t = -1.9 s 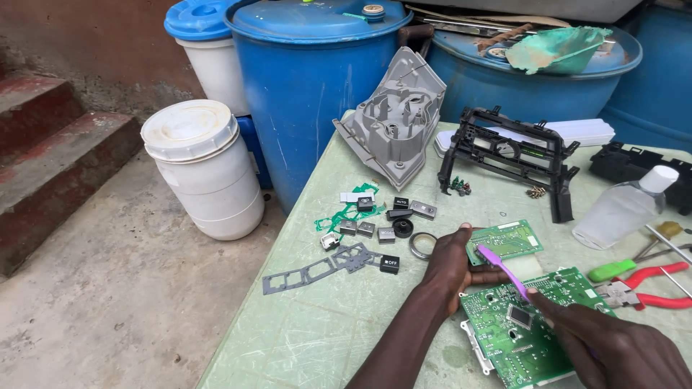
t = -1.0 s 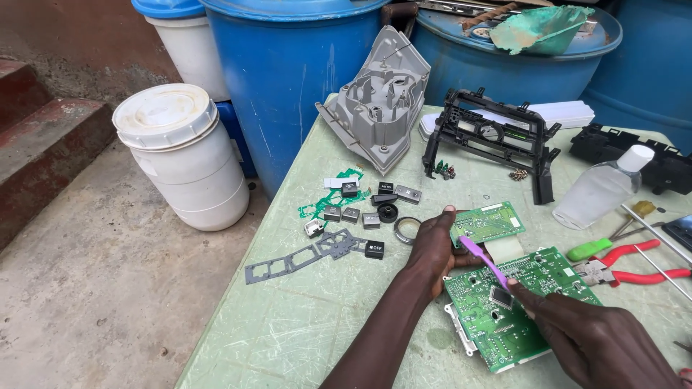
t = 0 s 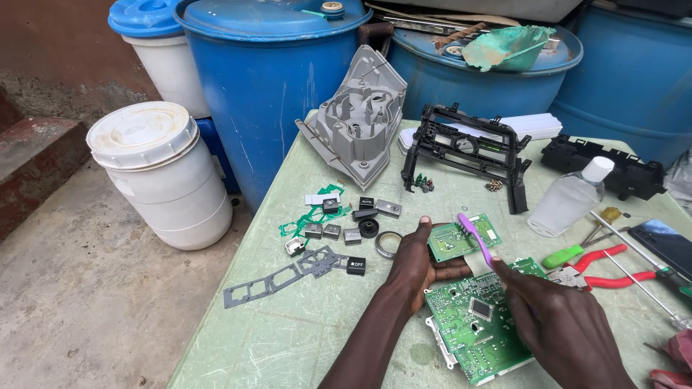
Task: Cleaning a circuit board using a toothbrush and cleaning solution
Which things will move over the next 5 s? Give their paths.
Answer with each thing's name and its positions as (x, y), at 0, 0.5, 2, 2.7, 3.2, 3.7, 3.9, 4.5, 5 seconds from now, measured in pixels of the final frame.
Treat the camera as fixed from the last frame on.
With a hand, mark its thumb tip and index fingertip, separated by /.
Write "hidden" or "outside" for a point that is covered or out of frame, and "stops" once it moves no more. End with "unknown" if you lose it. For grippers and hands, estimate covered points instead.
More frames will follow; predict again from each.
purple toothbrush: (492, 260) (603, 310) (600, 362) hidden hidden hidden hidden hidden hidden
green circuit board assembly with ribbon cable: (494, 313) (495, 312) (495, 312) (484, 313) (475, 315) (490, 314) (489, 316) stops
pink cloth: (677, 362) (677, 362) hidden (593, 323) (626, 307) (579, 307) (632, 304) (606, 313) (612, 315)
left hand: (426, 221)/(431, 224) (424, 220)/(443, 224) (423, 217)/(448, 225) (431, 221)/(449, 227) (430, 222)/(448, 237) (426, 221)/(438, 228) (428, 221)/(449, 231) (430, 221)/(447, 237) (427, 222)/(461, 237)
right hand: (508, 304)/(488, 264) (621, 347)/(615, 315) unknown

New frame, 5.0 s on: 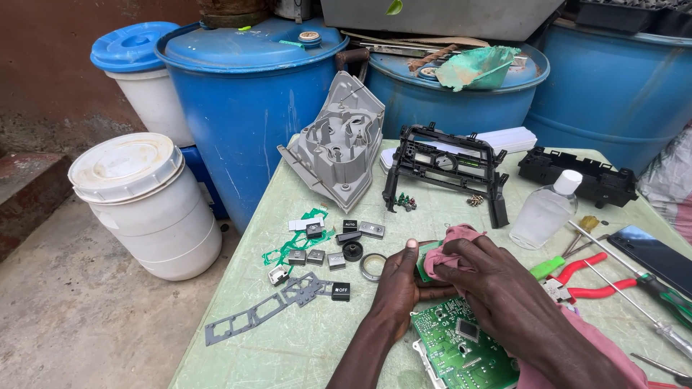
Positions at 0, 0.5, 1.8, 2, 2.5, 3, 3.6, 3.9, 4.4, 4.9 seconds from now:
green circuit board assembly with ribbon cable: (476, 335) (464, 336) (463, 344) (479, 335) (469, 335) (481, 329) stops
pink cloth: (578, 337) (575, 333) (574, 335) (534, 358) (577, 339) (593, 343) (598, 344) (600, 345) (545, 367) (540, 378)
left hand: (412, 239)/(446, 252) (408, 238)/(442, 247) (408, 234)/(441, 249) (407, 234)/(443, 244) (415, 253)/(448, 245) stops
right hand: (458, 288)/(426, 272) (466, 307)/(428, 299) (463, 300)/(421, 275) (476, 294)/(457, 261) (481, 292)/(434, 251) (504, 280)/(458, 239) (508, 277)/(465, 237) (510, 293)/(465, 250) (520, 284)/(470, 244) (517, 301)/(466, 263)

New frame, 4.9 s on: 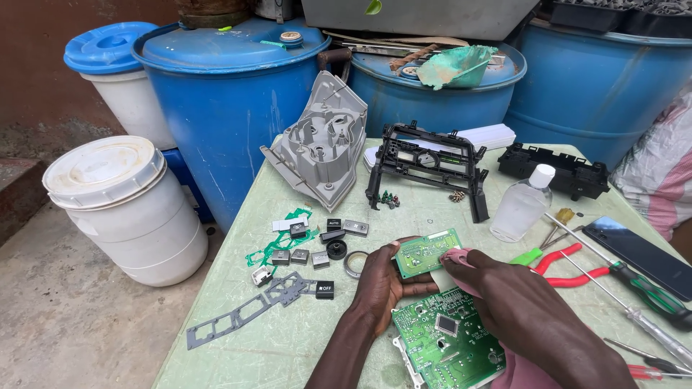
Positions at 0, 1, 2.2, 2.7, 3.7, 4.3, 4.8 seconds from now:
pink cloth: (517, 365) (541, 349) (580, 337) (570, 334) outside outside outside
right hand: (495, 291)/(446, 257) (493, 287)/(462, 269) (480, 289)/(431, 250) (470, 291)/(435, 241) outside (608, 377)/(576, 362) (529, 365)/(509, 253)

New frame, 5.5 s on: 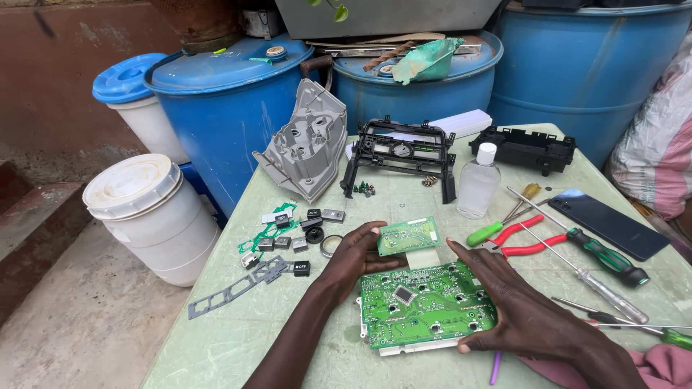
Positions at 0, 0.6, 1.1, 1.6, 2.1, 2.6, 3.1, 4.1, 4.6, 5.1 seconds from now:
green circuit board assembly with ribbon cable: (425, 301) (428, 302) (428, 305) (428, 306) (413, 295) (415, 291) (416, 291) stops
left hand: (377, 233)/(388, 226) (391, 355)/(371, 263) (395, 364)/(371, 265) (395, 360)/(368, 270) (374, 340)/(362, 268) (375, 323)/(374, 310) (374, 322)/(374, 313) (357, 293)/(351, 265) (364, 303)/(359, 271) (363, 308)/(360, 270)
right hand: (454, 351)/(451, 243) (486, 334)/(466, 253) (485, 335)/(463, 260) (485, 340)/(464, 261) (466, 333)/(444, 264) (471, 335)/(447, 269) (486, 335)/(458, 279) (480, 336)/(475, 346) (479, 288)/(472, 277) (471, 285)/(478, 261)

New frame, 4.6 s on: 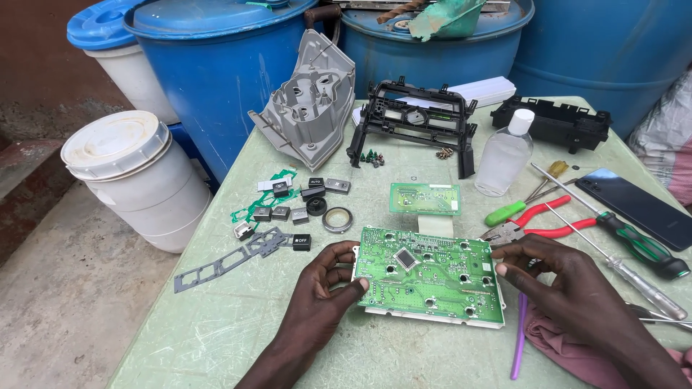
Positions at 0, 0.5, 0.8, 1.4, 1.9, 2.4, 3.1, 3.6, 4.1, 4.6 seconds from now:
green circuit board assembly with ribbon cable: (428, 271) (432, 273) (432, 275) (431, 282) (430, 281) (431, 278) (404, 252) (386, 259) (400, 281) (418, 283)
left hand: (369, 281)/(363, 246) (367, 287)/(365, 245) (369, 286)/(365, 248) (381, 289)/(372, 250) (381, 287)/(371, 247) (374, 285)/(368, 243) (343, 251)/(344, 220) (356, 237)/(351, 195) (404, 244)/(425, 233) (420, 233)/(423, 230)
right hand: (497, 270)/(488, 258) (489, 266)/(494, 240) (487, 265)/(496, 240) (483, 265)/(489, 243) (480, 267)/(477, 239) (476, 268)/(471, 240) (469, 269)/(468, 255) (424, 367)/(429, 322) (508, 260)/(500, 230) (462, 258)/(475, 234)

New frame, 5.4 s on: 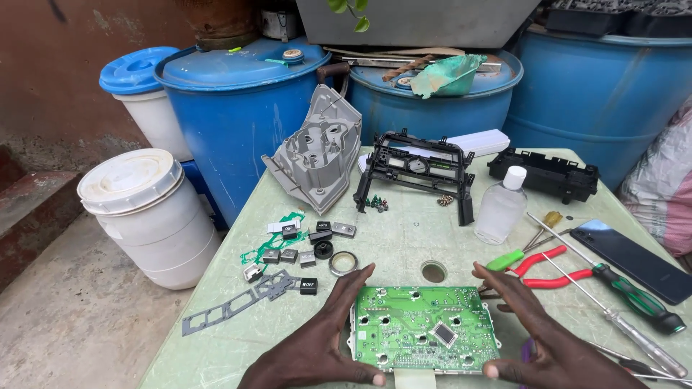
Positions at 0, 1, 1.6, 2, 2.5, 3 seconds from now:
green circuit board assembly with ribbon cable: (423, 331) (424, 327) (416, 324) (417, 315) (410, 302) (412, 296)
left hand: (385, 375)/(373, 265) (383, 367)/(379, 281) (382, 358)/(376, 282) (380, 335)/(375, 280) (370, 311)/(363, 273) (370, 301)/(369, 280)
right hand: (487, 354)/(475, 266) outside/(454, 295) (446, 324)/(438, 309) (445, 296)/(450, 259) (437, 272)/(437, 241) (459, 282)/(445, 249)

